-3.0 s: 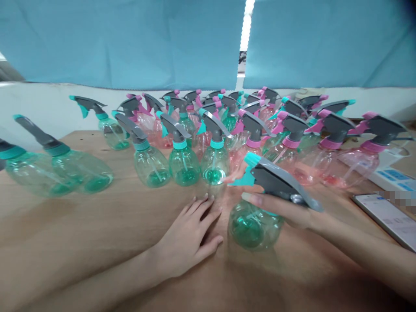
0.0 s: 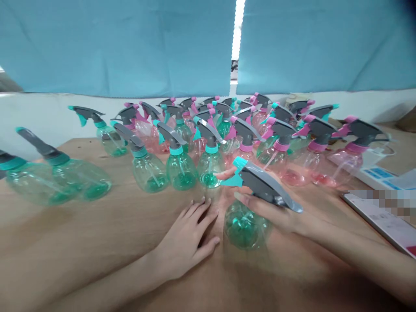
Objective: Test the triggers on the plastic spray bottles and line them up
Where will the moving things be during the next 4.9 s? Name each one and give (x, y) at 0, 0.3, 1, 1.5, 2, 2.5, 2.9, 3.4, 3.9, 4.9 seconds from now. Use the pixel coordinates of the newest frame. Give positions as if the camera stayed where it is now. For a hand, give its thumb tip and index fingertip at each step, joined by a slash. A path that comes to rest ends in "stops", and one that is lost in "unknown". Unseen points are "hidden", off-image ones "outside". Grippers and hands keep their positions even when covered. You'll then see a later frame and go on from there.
green spray bottle with grey and teal trigger: (250, 212) (250, 212) (250, 214) (164, 220) (112, 190) (118, 177) (115, 174) (114, 170) stops
green spray bottle with grey and teal trigger: (146, 164) (146, 164) (146, 164) (146, 164) (146, 164) (146, 164) (146, 164) (146, 164) (146, 169) (202, 230)
left hand: (216, 239)/(219, 213) (216, 237)/(219, 212) (212, 238)/(214, 216) (146, 253)/(151, 229) (92, 258)/(101, 238) (92, 260)/(105, 235) (109, 251)/(119, 229) (128, 231)/(136, 213) (123, 225)/(130, 214) (211, 275)/(199, 211)
right hand: (237, 192)/(222, 188) (237, 191)/(245, 202) (245, 226)/(244, 210) (139, 244)/(153, 208) (74, 203)/(103, 176) (90, 184)/(114, 166) (89, 183)/(114, 161) (119, 146)/(135, 130) (130, 146)/(142, 145) (181, 233)/(203, 222)

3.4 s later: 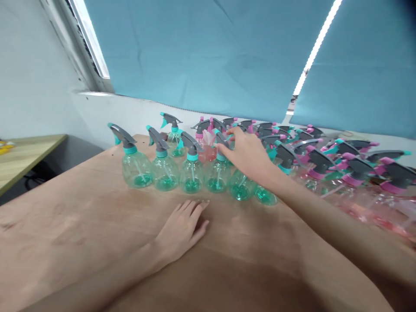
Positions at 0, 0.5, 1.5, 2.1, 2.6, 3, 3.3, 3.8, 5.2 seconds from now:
green spray bottle with grey and teal trigger: (219, 166) (219, 169) (289, 236) (332, 238) (347, 228) (348, 227) (346, 228) (341, 225) (343, 226)
left hand: (205, 219)/(209, 206) (203, 213)/(204, 205) (304, 280)/(283, 217) (362, 294)/(331, 216) (284, 251)/(280, 222) (283, 250)/(281, 222) (284, 249)/(280, 223) (283, 249)/(279, 226) (282, 249)/(278, 226)
right hand: (219, 146)/(227, 136) (219, 148)/(223, 149) (318, 227)/(327, 223) (343, 214)/(338, 215) (343, 202)/(339, 201) (347, 201)/(342, 204) (345, 200)/(343, 212) (338, 201)/(339, 213) (335, 205)/(320, 182)

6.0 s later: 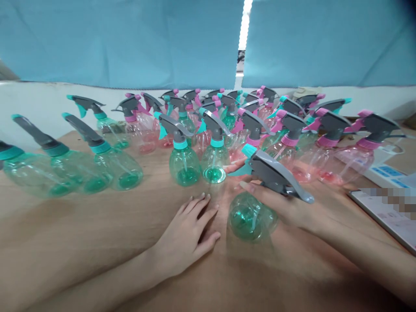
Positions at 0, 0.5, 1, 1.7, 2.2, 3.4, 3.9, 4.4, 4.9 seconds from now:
right hand: (244, 184)/(240, 182) (243, 184)/(247, 196) (241, 183)/(245, 187) (242, 186)/(229, 171) (244, 186)/(235, 183) (255, 189)/(247, 197) unknown

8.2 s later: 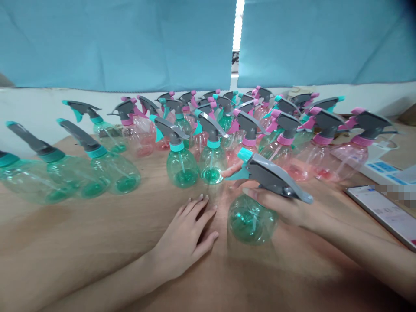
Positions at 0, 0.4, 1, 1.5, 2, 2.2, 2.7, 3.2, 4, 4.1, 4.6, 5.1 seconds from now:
green spray bottle with grey and teal trigger: (256, 205) (256, 206) (256, 206) (256, 207) (257, 206) (258, 206) (262, 209) (234, 216) (116, 231) (105, 230) (117, 197) (129, 176)
left hand: (215, 232)/(217, 210) (215, 232)/(216, 209) (215, 233)/(217, 210) (215, 232)/(217, 212) (214, 232)/(217, 211) (214, 231)/(217, 210) (217, 235)/(218, 208) (219, 248)/(219, 210) (163, 241)/(149, 206) (156, 237)/(143, 205) (144, 202)/(130, 181) (149, 181)/(132, 158)
right hand: (248, 193)/(236, 198) (249, 193)/(238, 201) (251, 193)/(242, 199) (251, 193)/(252, 194) (249, 191)/(245, 201) (247, 192)/(232, 184) (247, 190)/(229, 175) (226, 190)/(213, 173) (121, 199)/(111, 185) (108, 197)/(103, 186) (118, 190)/(129, 166) (157, 136)/(159, 121)

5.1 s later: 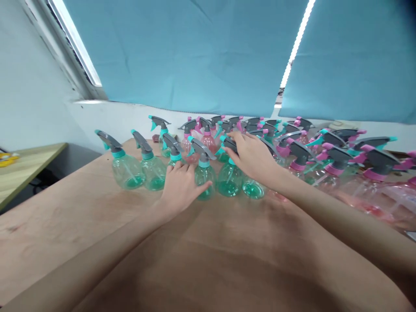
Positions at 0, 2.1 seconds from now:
green spray bottle with grey and teal trigger: (204, 174) (225, 168)
green spray bottle with grey and teal trigger: (231, 171) (307, 229)
left hand: (210, 181)/(198, 161) (349, 273)/(321, 210)

